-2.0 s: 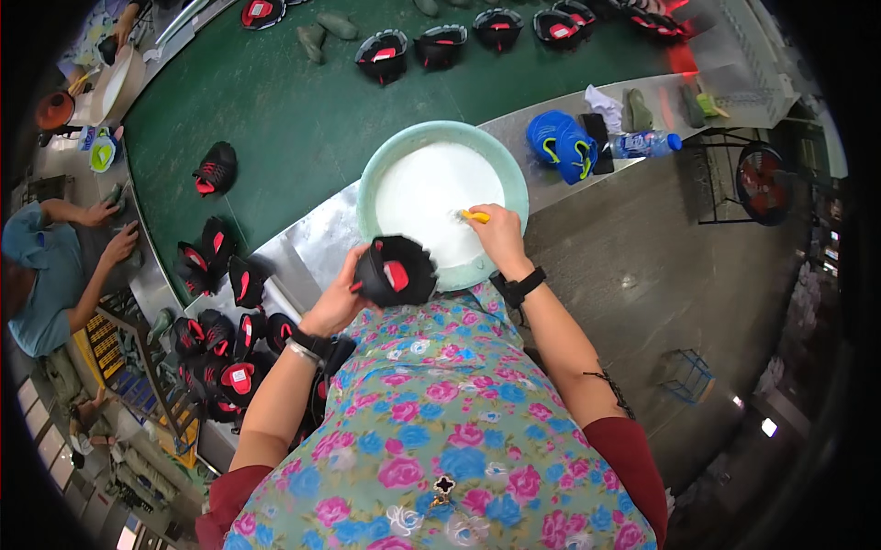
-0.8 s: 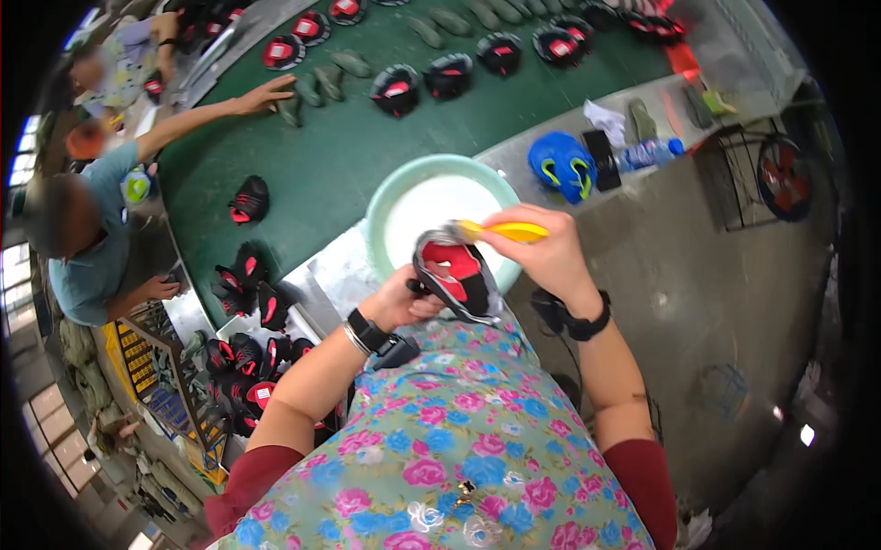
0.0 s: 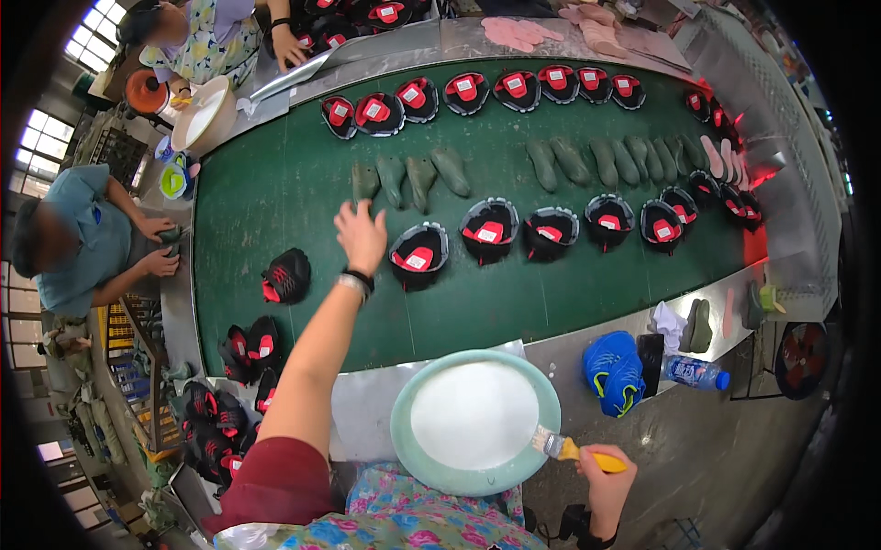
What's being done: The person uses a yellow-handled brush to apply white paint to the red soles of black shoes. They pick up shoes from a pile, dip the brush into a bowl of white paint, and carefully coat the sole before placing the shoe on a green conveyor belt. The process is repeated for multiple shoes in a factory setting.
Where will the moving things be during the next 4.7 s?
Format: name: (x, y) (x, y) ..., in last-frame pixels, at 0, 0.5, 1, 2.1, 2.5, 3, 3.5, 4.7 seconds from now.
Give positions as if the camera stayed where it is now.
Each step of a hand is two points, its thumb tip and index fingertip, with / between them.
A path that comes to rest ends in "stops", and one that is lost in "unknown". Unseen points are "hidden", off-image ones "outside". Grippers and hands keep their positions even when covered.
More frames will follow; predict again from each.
yellow-handled brush: (578, 452) (572, 467) (574, 471) (546, 492) (412, 540) outside (489, 444) (511, 493)
black and red shoe upper: (286, 276) (286, 276) (286, 276) (291, 263) (377, 485) (386, 521) (400, 493) (419, 451)
pair of green shoe lasts: (377, 181) (353, 173) (478, 140) (455, 174) stops
left hand: (380, 221)/(367, 205) (369, 182)/(344, 193) (491, 159)/(458, 155) (299, 285)/(282, 265) (337, 457)/(398, 470) (362, 520)/(389, 498) (379, 493)/(393, 464) (397, 431)/(417, 442)
right hand: (585, 453)/(586, 452) (583, 466)/(582, 469) (591, 465)/(583, 471) (540, 471)/(535, 470) (384, 529)/(376, 514) outside/(399, 538) (481, 448)/(489, 441) (501, 497)/(509, 487)

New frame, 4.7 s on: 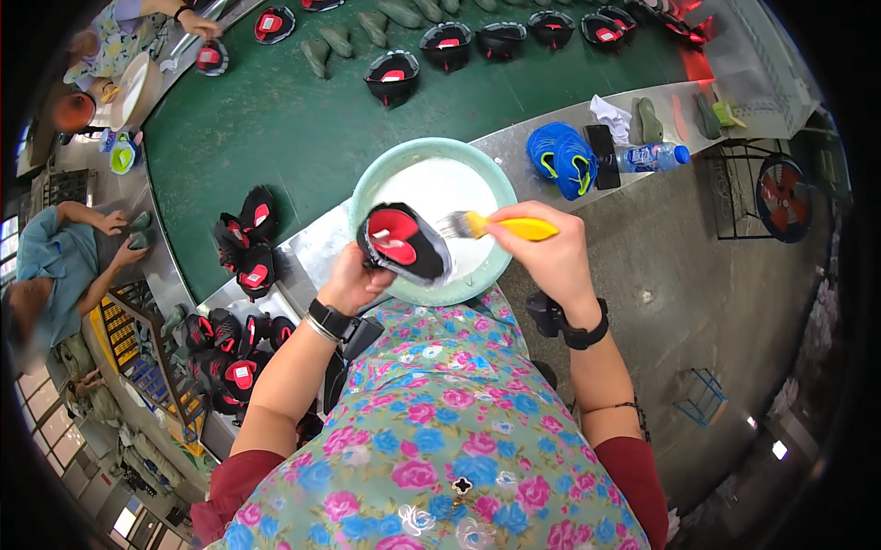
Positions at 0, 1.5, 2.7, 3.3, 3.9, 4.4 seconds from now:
yellow-handled brush: (498, 227) (424, 235) (461, 232) (470, 258) (420, 241) (490, 235)
black and red shoe upper: (403, 245) (336, 99) stops
black and red shoe upper: (259, 213) (277, 181) (387, 285) (393, 246) (408, 276) (296, 150)
left hand: (377, 232)/(399, 236) (265, 201)/(256, 196) (366, 298)/(367, 261) (374, 257)/(369, 224) (380, 245)/(411, 258) (296, 174)/(277, 159)
right hand: (490, 234)/(493, 221) (404, 227)/(400, 215) (454, 236)/(461, 228) (458, 254)/(469, 256) (425, 248)/(426, 231) (492, 231)/(495, 232)

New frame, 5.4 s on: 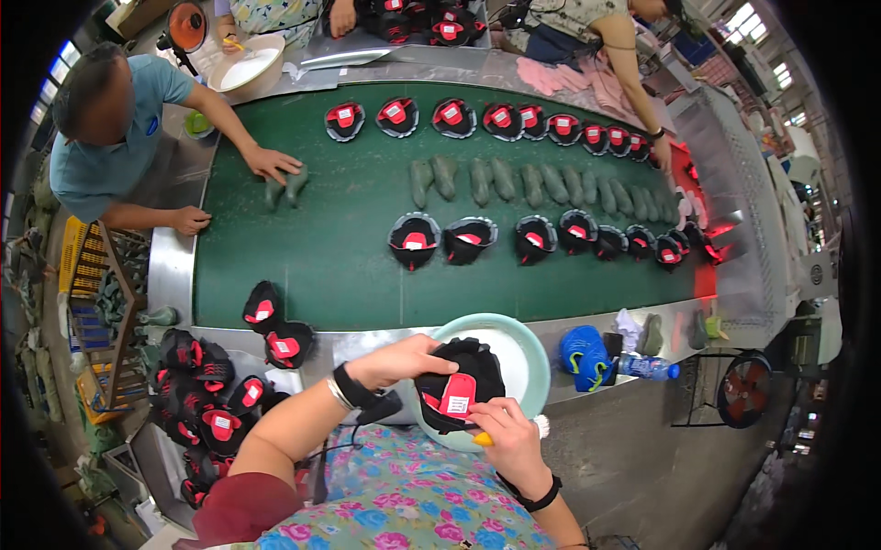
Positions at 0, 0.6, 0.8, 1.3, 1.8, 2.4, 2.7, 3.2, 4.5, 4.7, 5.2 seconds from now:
yellow-handled brush: (501, 434) (529, 436) (518, 408) (510, 409) (517, 426) (524, 398) (542, 413) (521, 403) (507, 453) (545, 415) (492, 392)
black and red shoe upper: (458, 386) (427, 458) (413, 467) (446, 414) (462, 386) (467, 420) (390, 303) (399, 242) stops
black and red shoe upper: (263, 305) (263, 305) (263, 305) (263, 305) (263, 305) (263, 305) (263, 305) (263, 305) (442, 446) (414, 473) (415, 423)
left hand: (454, 365)/(461, 363) (421, 460)/(442, 438) (402, 461)/(426, 442) (433, 415)/(442, 384) (442, 393)/(453, 362) (449, 400)/(461, 415) (368, 316)/(367, 297) (271, 301)/(251, 295) (423, 449)/(444, 426) (402, 475)/(423, 460) (397, 424)/(404, 403)
right hand: (478, 434)/(478, 419) (512, 431)/(514, 423) (513, 405)/(515, 405) (504, 416)/(510, 402) (515, 421)/(515, 424) (522, 400)/(526, 396) (544, 408)/(543, 411) (533, 391)/(527, 397) (485, 460)/(486, 443) (534, 408)/(539, 411) (488, 397)/(492, 388)

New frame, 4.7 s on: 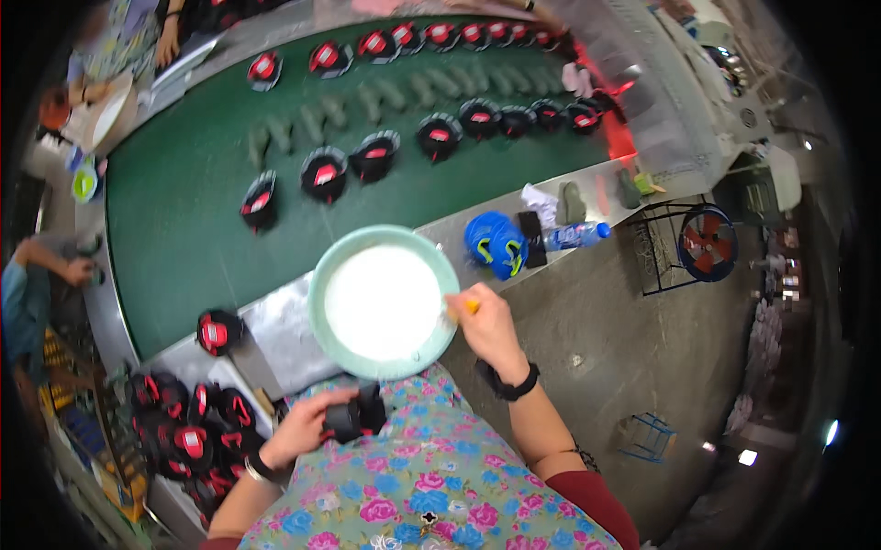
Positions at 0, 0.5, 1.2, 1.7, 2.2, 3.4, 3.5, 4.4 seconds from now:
yellow-handled brush: (465, 308) (410, 305) (435, 341) (411, 329) (453, 303) (365, 319) (396, 322) (459, 294)
black and red shoe upper: (355, 412) (344, 360) (366, 317) (373, 340) (260, 252) (275, 200) stops
black and red shoe upper: (218, 331) (218, 331) (218, 331) (218, 331) (218, 331) (346, 280) (387, 279) (400, 416)
left hand: (343, 418)/(355, 396) (322, 368)/(323, 345) (344, 329)/(342, 300) (347, 321)/(372, 328) (253, 282)/(244, 260) (351, 292)/(304, 252) (373, 325)/(337, 273) (381, 424)/(389, 400)
right hand: (447, 303)/(458, 306) (408, 311)/(409, 300) (427, 337)/(433, 338) (411, 340)/(407, 323) (454, 300)/(457, 301) (324, 341)/(357, 305) (355, 336)/(386, 312) (451, 290)/(454, 286)

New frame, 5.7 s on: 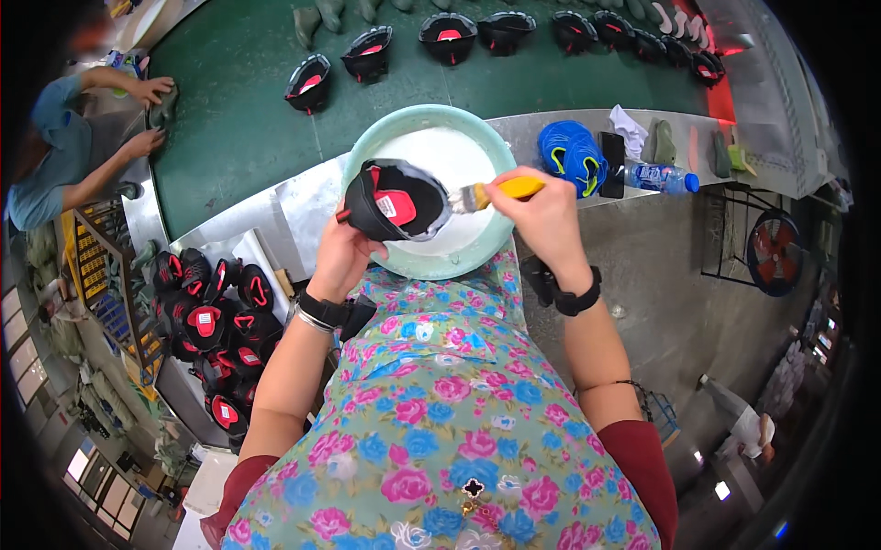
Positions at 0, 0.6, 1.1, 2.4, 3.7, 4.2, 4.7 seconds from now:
yellow-handled brush: (496, 192) (490, 214) (497, 205) (420, 273) (473, 211) (494, 205) (483, 204)
black and red shoe upper: (396, 201) (374, 211) (285, 77) stops
black and red shoe upper: (220, 279) (220, 279) (220, 279) (386, 214) (395, 225) (393, 203) (410, 241)
left hand: (365, 213)/(376, 187) (339, 210)/(353, 207) (273, 128)/(259, 127) (356, 268)/(339, 191) (367, 227)/(372, 199) (365, 211)/(375, 192) (379, 219)/(397, 220)
right hand: (489, 190)/(499, 187) (489, 208)/(498, 208) (500, 195)/(505, 195) (401, 287)/(380, 248) (460, 206)/(470, 205) (487, 204)/(496, 202) (477, 202)/(484, 198)

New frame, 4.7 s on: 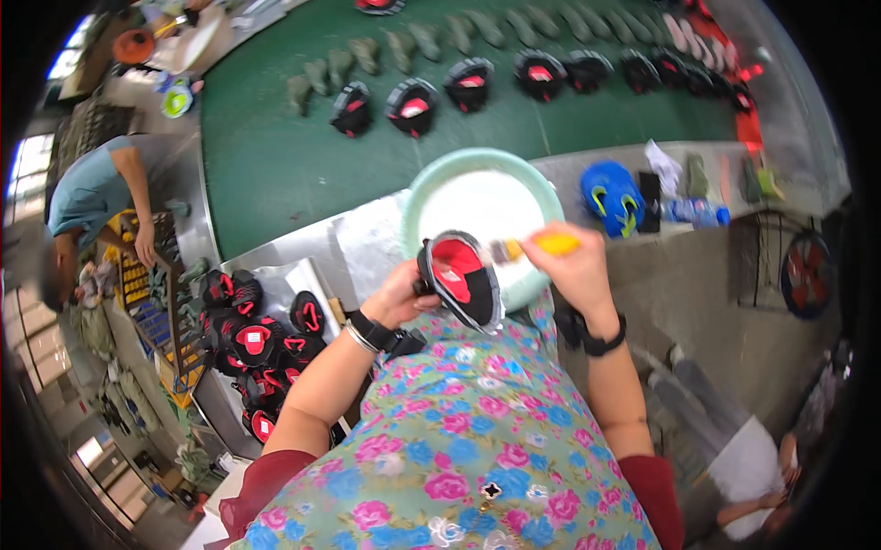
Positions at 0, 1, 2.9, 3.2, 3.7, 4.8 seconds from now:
yellow-handled brush: (531, 247) (512, 232) (498, 250) (507, 244) (522, 266) (548, 232)
black and red shoe upper: (461, 279) (329, 131) stops
black and red shoe upper: (307, 313) (305, 316) (436, 281) (452, 277) (455, 245) (289, 162)
left hand: (433, 258)/(450, 260) (308, 320)/(290, 307) (409, 287)/(413, 257) (425, 283)/(431, 248) (425, 258)/(427, 223) (298, 184)/(288, 175)
right hand: (526, 246)/(532, 242) (513, 193)/(505, 209) (496, 258)/(498, 244) (503, 246)/(507, 237) (519, 260)/(528, 261) (552, 228)/(557, 227)

